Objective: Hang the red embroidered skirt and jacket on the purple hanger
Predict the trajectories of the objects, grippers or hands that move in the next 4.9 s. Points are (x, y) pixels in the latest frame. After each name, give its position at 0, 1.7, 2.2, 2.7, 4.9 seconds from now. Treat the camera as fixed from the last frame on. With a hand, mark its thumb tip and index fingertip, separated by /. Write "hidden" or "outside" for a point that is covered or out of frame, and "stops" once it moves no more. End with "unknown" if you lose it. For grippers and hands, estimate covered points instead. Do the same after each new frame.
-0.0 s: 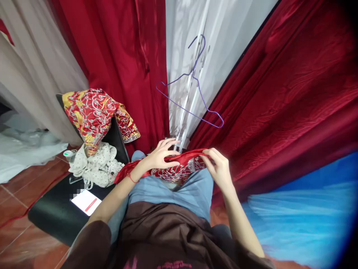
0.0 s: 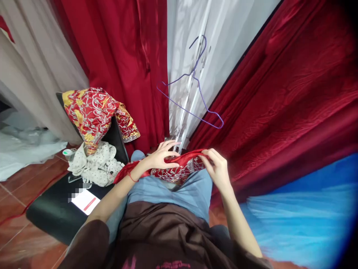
red embroidered skirt: (176, 167) (164, 141) (164, 145) (134, 106) (80, 122)
left hand: (178, 165)/(181, 155) (162, 109)/(166, 112) (150, 112)/(152, 114) (81, 66)/(92, 66) unknown

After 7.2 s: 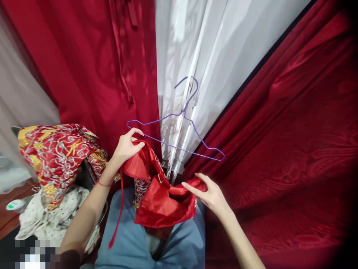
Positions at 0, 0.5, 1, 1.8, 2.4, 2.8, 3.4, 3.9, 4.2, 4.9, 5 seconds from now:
red embroidered skirt: (159, 194) (172, 183) (185, 190) (181, 189) (174, 191) (170, 188) (174, 179) (173, 180) (178, 179) (186, 183) (184, 180)
purple wire hanger: (183, 117) (183, 117) (183, 117) (183, 117) (183, 117) (183, 117) (183, 117) (190, 115) (188, 115) (192, 116) (192, 116)
left hand: (142, 144)/(143, 136) (147, 141)/(149, 140) (153, 149)/(153, 152) (151, 155)/(149, 156) (151, 154)/(149, 155) (150, 155)/(149, 155) (146, 153)/(144, 153) (148, 156)/(146, 157) (148, 155)/(145, 154) (152, 158)/(150, 159) (152, 160)/(151, 161)
right hand: (200, 187)/(189, 184) (214, 178)/(209, 178) (230, 173)/(228, 176) (236, 167)/(233, 171) (224, 229)/(216, 213) (212, 210)/(208, 197) (234, 159)/(232, 153) (226, 152)/(225, 153) (234, 144)/(233, 145) (244, 141)/(240, 139) (239, 138)/(234, 136)

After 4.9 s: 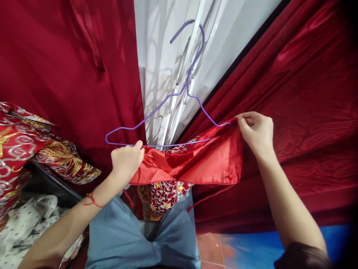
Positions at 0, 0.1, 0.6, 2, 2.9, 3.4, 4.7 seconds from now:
red embroidered skirt: (182, 168) (179, 165) (167, 166) (138, 161) (161, 158) (162, 149) (152, 155)
right hand: (240, 119)/(235, 117) (236, 116)/(231, 114) (202, 119)/(204, 124) (197, 132)/(201, 139) (207, 139)/(209, 147) (222, 136)/(217, 129) (158, 117)/(151, 111)

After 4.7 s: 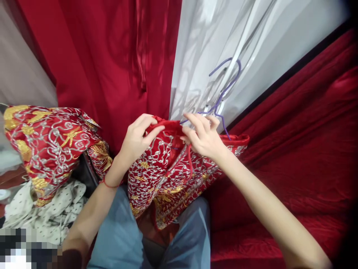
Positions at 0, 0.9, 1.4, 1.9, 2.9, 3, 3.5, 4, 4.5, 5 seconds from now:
red embroidered skirt: (173, 168) (173, 166) (178, 167) (183, 164) (180, 162) (180, 162) (181, 162) (178, 160) (176, 159) (178, 164)
left hand: (162, 128)/(158, 128) (159, 119)/(151, 124) (161, 125)/(153, 130) (161, 125)/(154, 131) (164, 195)/(163, 195) (162, 190)/(161, 193) (159, 187)/(162, 189) (160, 185)/(161, 185) (164, 183)/(163, 187) (138, 123)/(141, 128)
right hand: (184, 134)/(179, 128) (184, 65)/(172, 77) (158, 113)/(166, 112) (186, 175)/(185, 183) (170, 183)/(168, 189) (168, 184)/(166, 192) (164, 180)/(159, 185) (169, 161)/(165, 165) (173, 155)/(168, 159) (241, 150)/(240, 147)

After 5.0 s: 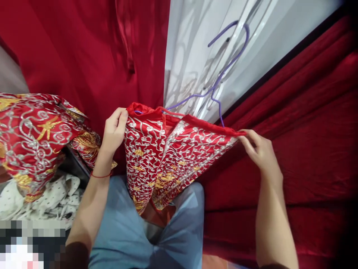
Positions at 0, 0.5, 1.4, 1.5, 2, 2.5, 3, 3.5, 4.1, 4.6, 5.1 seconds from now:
red embroidered skirt: (173, 153) (173, 152) (174, 148) (173, 148) (176, 147) (174, 151) (174, 152) (175, 155) (180, 153) stops
left hand: (127, 110)/(131, 116) (139, 107)/(140, 112) (128, 104)/(133, 114) (128, 108)/(133, 111) (158, 150)/(157, 155) (161, 153)/(161, 158) (134, 124)/(124, 112) (130, 100)/(124, 119) (142, 81)/(142, 101) (147, 106)/(140, 100) (141, 98)/(138, 109)
right hand: (238, 136)/(237, 133) (240, 133)/(236, 133) (164, 137)/(165, 138) (165, 138)/(165, 138) (161, 147)/(160, 158) (168, 127)/(156, 133) (236, 132)/(236, 123) (240, 135)/(236, 136) (243, 145)/(243, 150) (229, 153)/(245, 159) (240, 137)/(256, 151)

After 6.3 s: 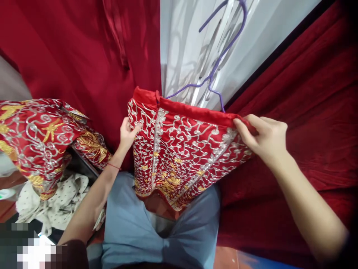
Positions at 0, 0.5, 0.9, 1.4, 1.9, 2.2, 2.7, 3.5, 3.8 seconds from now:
red embroidered skirt: (179, 148) (181, 147) (178, 152) (180, 154) (184, 151) (183, 149) (184, 146) stops
left hand: (137, 120)/(135, 119) (136, 119)/(138, 123) (153, 86)/(149, 99) (156, 129)/(151, 128) (146, 171)/(152, 165) (149, 172)/(154, 167) (146, 167)/(157, 169) (146, 170)/(150, 172) (154, 171)/(159, 176)
right hand: (234, 122)/(246, 135) (240, 125)/(243, 132) (232, 124)/(240, 130) (232, 145)/(233, 142) (162, 165)/(159, 157) (163, 167)/(160, 163) (148, 181)/(149, 181) (154, 176)/(147, 178) (160, 170)/(155, 163)

